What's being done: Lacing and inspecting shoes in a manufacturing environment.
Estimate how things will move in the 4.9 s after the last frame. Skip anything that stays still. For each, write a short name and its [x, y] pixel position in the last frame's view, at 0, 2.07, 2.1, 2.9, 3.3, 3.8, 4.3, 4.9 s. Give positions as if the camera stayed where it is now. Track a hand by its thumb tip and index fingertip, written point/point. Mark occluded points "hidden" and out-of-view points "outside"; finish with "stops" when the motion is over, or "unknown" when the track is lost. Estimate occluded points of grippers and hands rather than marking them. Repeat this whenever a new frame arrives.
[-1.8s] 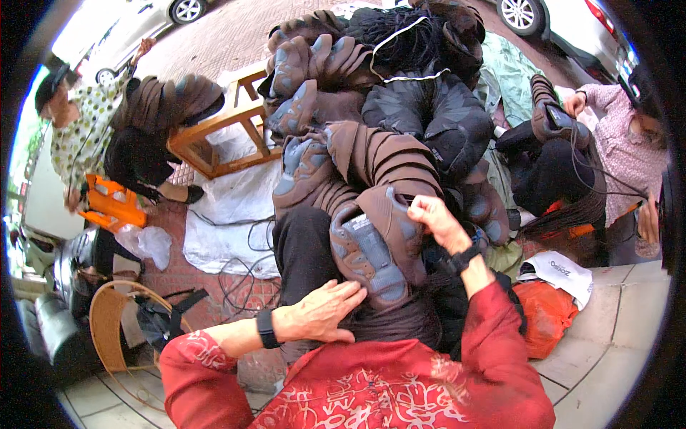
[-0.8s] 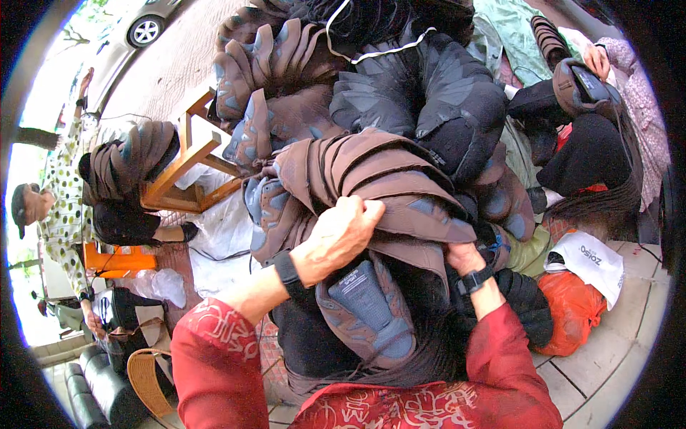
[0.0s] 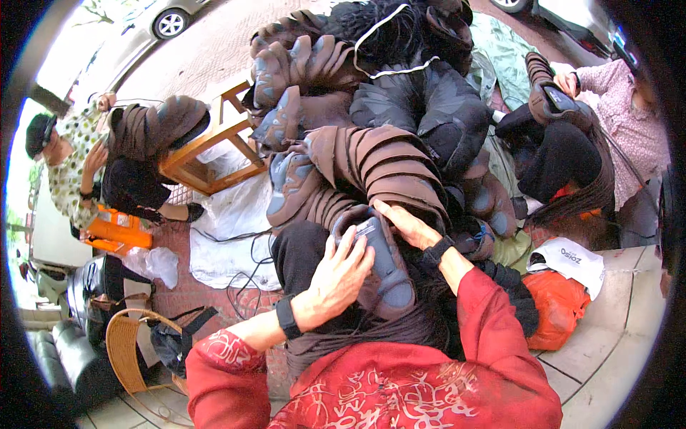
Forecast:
brown shoelace: hidden [415, 289] [416, 287] [388, 296] [378, 272] stops
left hand: [366, 274]/[371, 248] [367, 325]/[371, 325] [357, 331]/[362, 333] [390, 305]/[383, 312] [365, 278]/[361, 285] [372, 274]/[357, 282] stops
right hand: [374, 205]/[368, 203] [467, 253]/[467, 260] [483, 235]/[483, 245] [394, 304]/[386, 292] [396, 271]/[392, 268] [395, 270]/[396, 265] [394, 272]/[395, 267] [388, 269]/[390, 266]

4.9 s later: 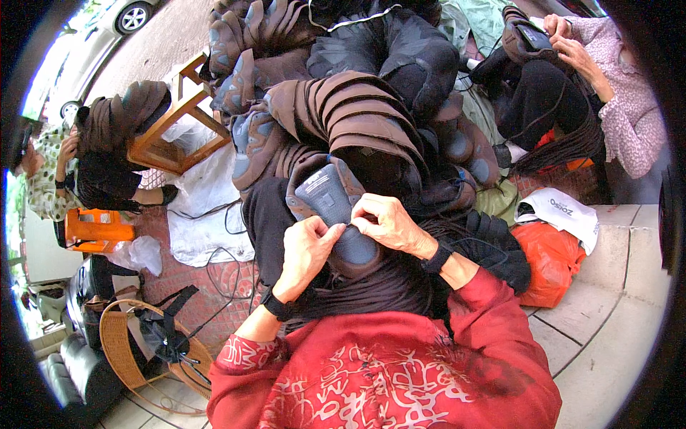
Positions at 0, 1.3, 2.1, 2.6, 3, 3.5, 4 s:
brown and blue shoe upper with labelled tongue: [333, 212] [333, 213] [334, 213] [341, 214] [354, 221] stops
brown and blue shoe upper: hidden hidden hidden hidden hidden [337, 177] [358, 145]
brown shoelace: [348, 225] [345, 227] [343, 225] [341, 224] [338, 221] [311, 233] [323, 233]
left hand: [340, 227]/[324, 241] [336, 232]/[323, 238] [338, 233]/[334, 225] [333, 226]/[328, 226] [271, 260]/[267, 260] [293, 254]/[285, 239] [290, 260]/[289, 264]
right hand: [356, 220]/[358, 217] [355, 220]/[355, 217] [353, 226]/[352, 222] [353, 223]/[352, 214] [402, 185]/[410, 175] [354, 232]/[359, 229] [417, 180]/[421, 174]

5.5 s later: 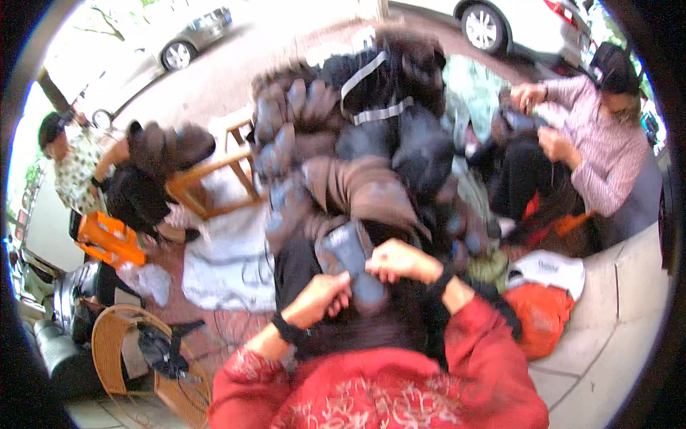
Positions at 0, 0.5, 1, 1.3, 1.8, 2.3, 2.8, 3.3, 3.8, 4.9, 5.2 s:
brown and blue shoe upper with labelled tongue: [353, 263] [351, 265] [351, 268] [351, 268] [351, 268] [351, 268] [351, 268] [357, 272] [355, 275] stops
brown shoelace: [359, 275] [364, 274] [370, 271] [372, 270] [379, 275] [375, 273] [357, 276] [360, 276] [365, 274] [373, 268] [359, 262]
left hand: [346, 274]/[347, 297] [361, 274]/[347, 280] [275, 327]/[271, 336] [208, 380]/[207, 377] [129, 380]/[131, 379] [91, 369]/[89, 362] [110, 337]/[107, 326] [338, 245]/[342, 244] [367, 252]/[367, 256] [373, 262]/[374, 261] [359, 254]/[357, 249]
right hand: [368, 263]/[377, 274] [369, 273]/[374, 275] [496, 247]/[496, 249] [558, 237]/[559, 238] [606, 240]/[606, 238] [591, 256]/[589, 253] [566, 258]/[562, 250] [378, 268]/[376, 264] [377, 273]/[375, 271] [371, 273]/[374, 273] [374, 276]/[369, 260]

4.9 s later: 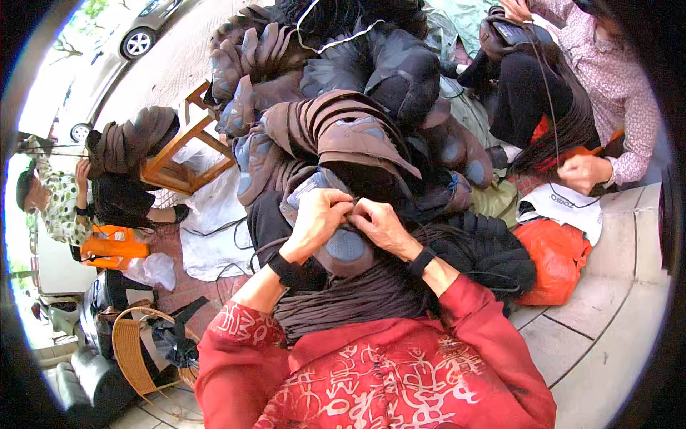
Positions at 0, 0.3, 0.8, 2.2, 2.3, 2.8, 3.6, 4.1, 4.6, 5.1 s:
brown shoelace: [352, 210] [334, 207] [347, 204] [331, 231] [332, 231] [320, 227] [317, 235] [320, 238] [304, 202] [315, 187]
left hand: [350, 205]/[352, 202] [331, 197]/[329, 192] [343, 208]/[343, 203] [330, 235]/[334, 240] [332, 233]/[335, 239] [329, 237]/[316, 226] [327, 241]/[310, 234] [326, 243]/[312, 238] [312, 230]/[303, 230] [315, 187]/[307, 191]
right hand: [351, 217]/[355, 215] [354, 219]/[344, 203] [355, 214]/[356, 200] [336, 223]/[329, 217] [337, 225]/[329, 219] [332, 225]/[324, 222] [324, 234]/[322, 229] [328, 234]/[327, 232] [285, 160]/[283, 153] [317, 183]/[323, 176]

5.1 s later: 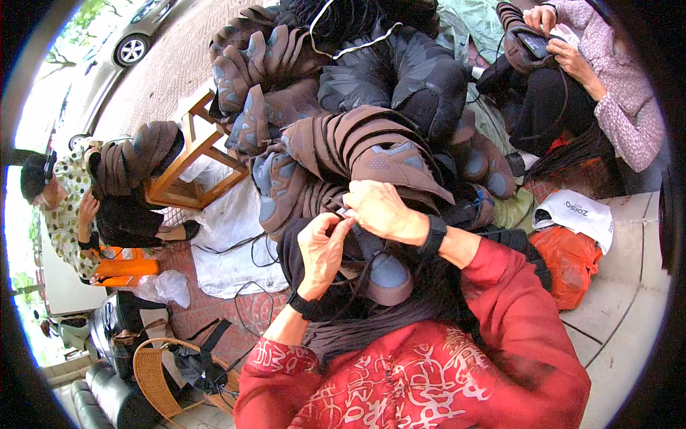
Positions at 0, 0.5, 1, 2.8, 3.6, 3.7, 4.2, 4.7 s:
brown shoelace: [348, 218] [359, 199] [316, 198] [424, 222] [440, 237] [425, 236] [414, 225] [413, 200]
left hand: [350, 220]/[341, 224] [351, 224]/[343, 228] [309, 198]/[315, 195] [370, 273]/[367, 264] [361, 285]/[353, 275] [365, 286]/[355, 272] [359, 275]/[357, 275] [364, 279]/[357, 274]
right hand: [349, 212]/[354, 205] [328, 137]/[330, 138] [324, 204]/[325, 204] unknown

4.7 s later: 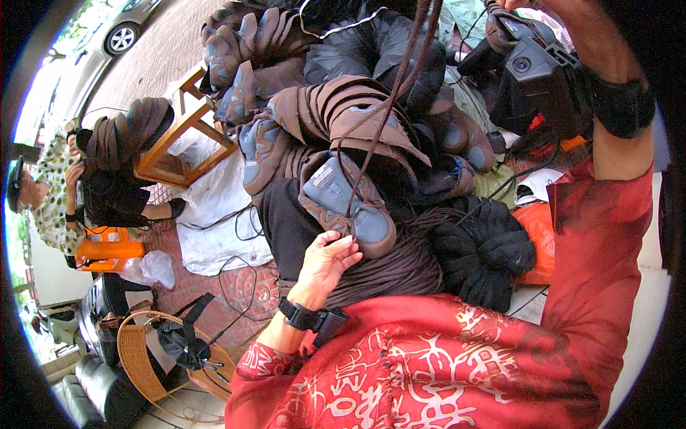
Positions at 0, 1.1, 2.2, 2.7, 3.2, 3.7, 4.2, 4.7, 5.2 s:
brown and blue shoe upper with labelled tongue: [346, 204] [360, 198] [361, 189] [356, 195] [339, 201] [350, 204] [337, 202] [341, 204] [352, 202]
brown shoelace: [384, 120] [413, 96] [397, 90] [401, 150] [380, 101] [420, 143] [393, 102] [412, 98] [477, 85]
left hand: [346, 238]/[339, 234] [354, 216]/[354, 218] [376, 207]/[371, 204] [365, 215]/[361, 207] [344, 229]/[337, 217] [353, 238]/[345, 230] [350, 230]/[339, 229] [345, 228]/[343, 220] [353, 239]/[346, 232]
right hand: outside/[516, 7] outside outside unknown

